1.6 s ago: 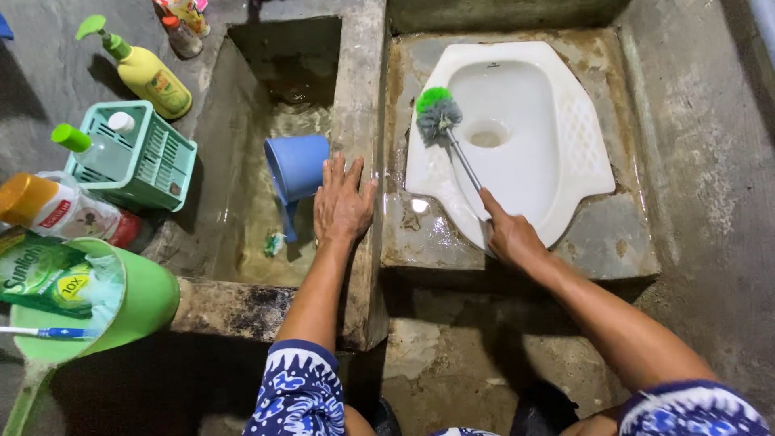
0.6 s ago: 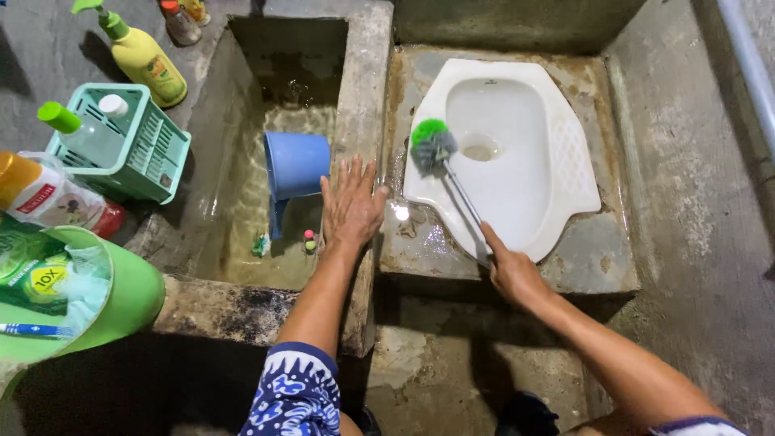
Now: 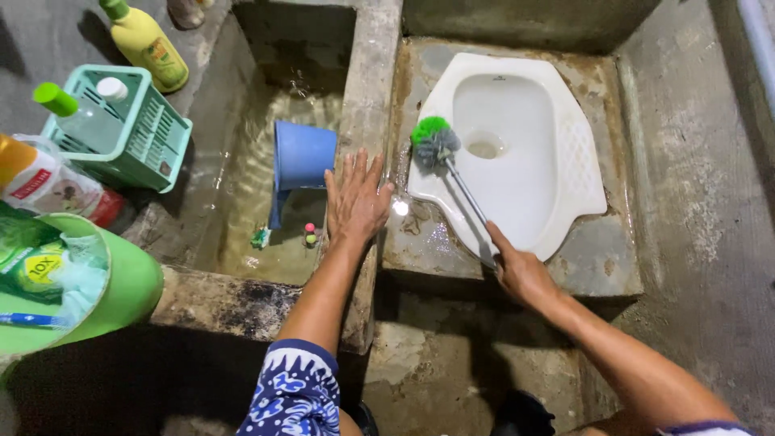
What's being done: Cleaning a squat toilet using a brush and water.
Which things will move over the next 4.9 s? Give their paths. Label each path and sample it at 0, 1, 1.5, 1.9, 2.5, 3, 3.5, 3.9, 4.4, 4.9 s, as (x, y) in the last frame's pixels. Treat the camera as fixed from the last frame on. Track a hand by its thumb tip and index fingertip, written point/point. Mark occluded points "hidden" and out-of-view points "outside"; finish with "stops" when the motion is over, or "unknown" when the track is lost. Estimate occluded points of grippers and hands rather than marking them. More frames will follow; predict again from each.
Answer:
green and grey toilet brush: (461, 184) (462, 164) (459, 156) (468, 206) (468, 201) (463, 162) (460, 164) (469, 206) (458, 184) (457, 157)
right hand: (503, 265)/(493, 222) (489, 235)/(486, 197) (485, 226)/(482, 188) (512, 287)/(504, 243) (512, 281)/(502, 237) (490, 232)/(486, 197) (490, 235)/(484, 197) (523, 291)/(505, 243) (497, 260)/(487, 218) (482, 222)/(480, 183)

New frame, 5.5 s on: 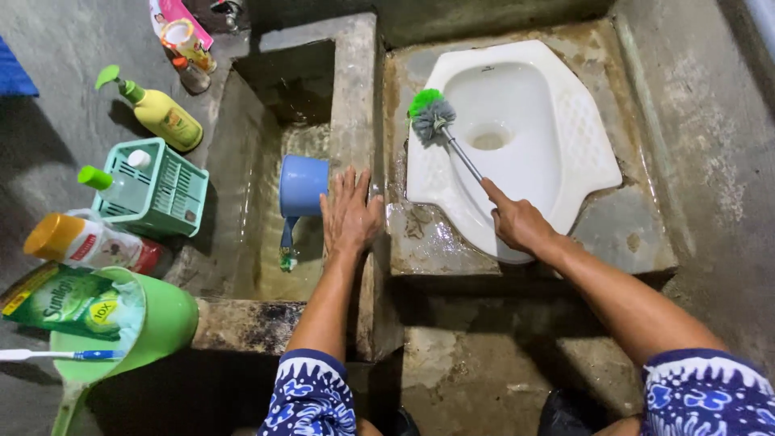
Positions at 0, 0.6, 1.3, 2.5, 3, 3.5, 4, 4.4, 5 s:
green and grey toilet brush: (461, 154) (464, 167) (473, 199) (481, 214) (482, 212) (510, 251) (512, 261) (485, 226) (483, 222)
left hand: (380, 199)/(364, 169) (380, 198)/(365, 168) (388, 204)/(371, 173) stops
right hand: (499, 220)/(488, 182) (504, 231)/(492, 196) (528, 265)/(508, 223) (537, 290)/(521, 248) (532, 286)/(518, 244) (571, 342)/(557, 289) (570, 350)/(556, 299) (535, 303)/(521, 257) (528, 299)/(519, 254)

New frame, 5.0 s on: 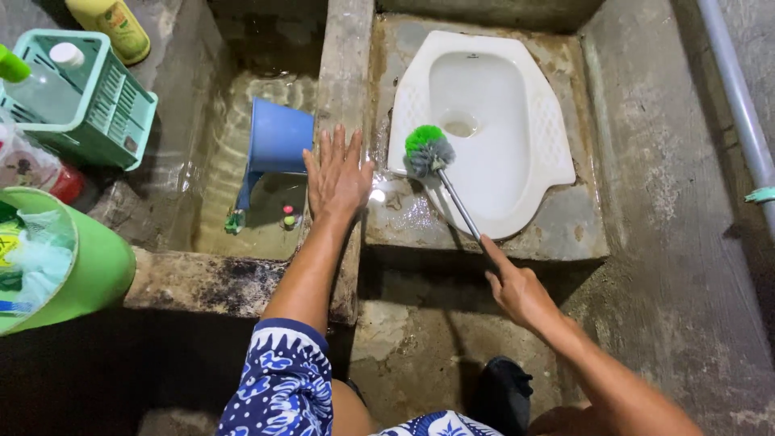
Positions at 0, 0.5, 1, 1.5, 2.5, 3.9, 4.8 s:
green and grey toilet brush: (458, 200) (453, 198) (472, 230) (476, 235) (461, 200) (458, 201) (487, 247)
right hand: (489, 277)/(487, 234) (484, 274)/(482, 232) (512, 319)/(510, 272) (512, 323)/(509, 277) (491, 276)/(491, 232) (489, 277)/(489, 234) (522, 337)/(523, 290)

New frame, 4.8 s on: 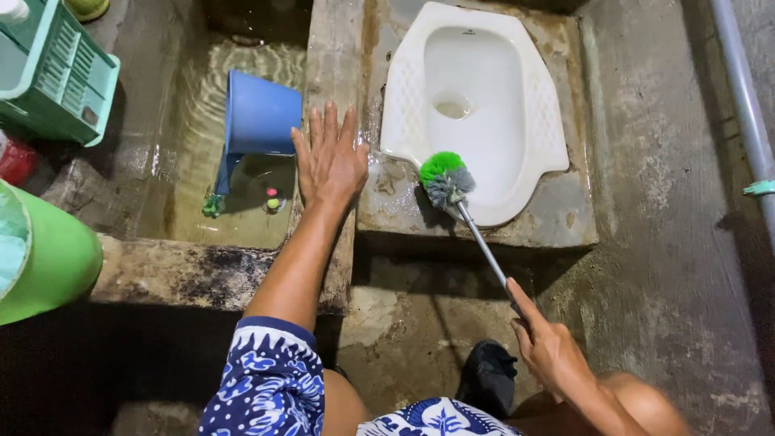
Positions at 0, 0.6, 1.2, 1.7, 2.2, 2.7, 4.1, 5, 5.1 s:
green and grey toilet brush: (477, 234) (479, 241) (488, 254) (501, 253) (492, 248) (479, 235) (479, 245) (454, 210) (450, 199)
right hand: (510, 323)/(513, 277) (516, 334)/(515, 285) (538, 339)/(530, 296) (550, 338)/(544, 294) (544, 332)/(535, 287) (536, 321)/(520, 274) (530, 328)/(523, 284) (507, 293)/(498, 253) (498, 276)/(490, 238)

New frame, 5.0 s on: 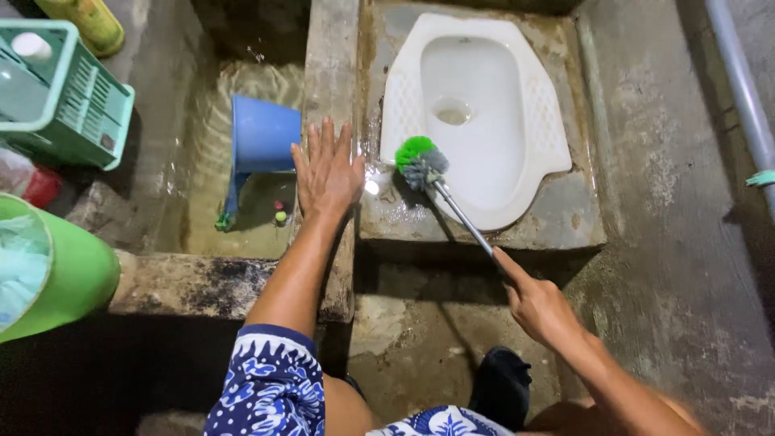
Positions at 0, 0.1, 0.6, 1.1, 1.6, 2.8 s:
green and grey toilet brush: (458, 211) (452, 200) (476, 220) (493, 247) (480, 234) (457, 160)
right hand: (514, 292)/(503, 252) (503, 275)/(493, 237) (528, 305)/(519, 259) (547, 339)/(539, 291) (528, 321)/(519, 276) (474, 213)/(477, 185)

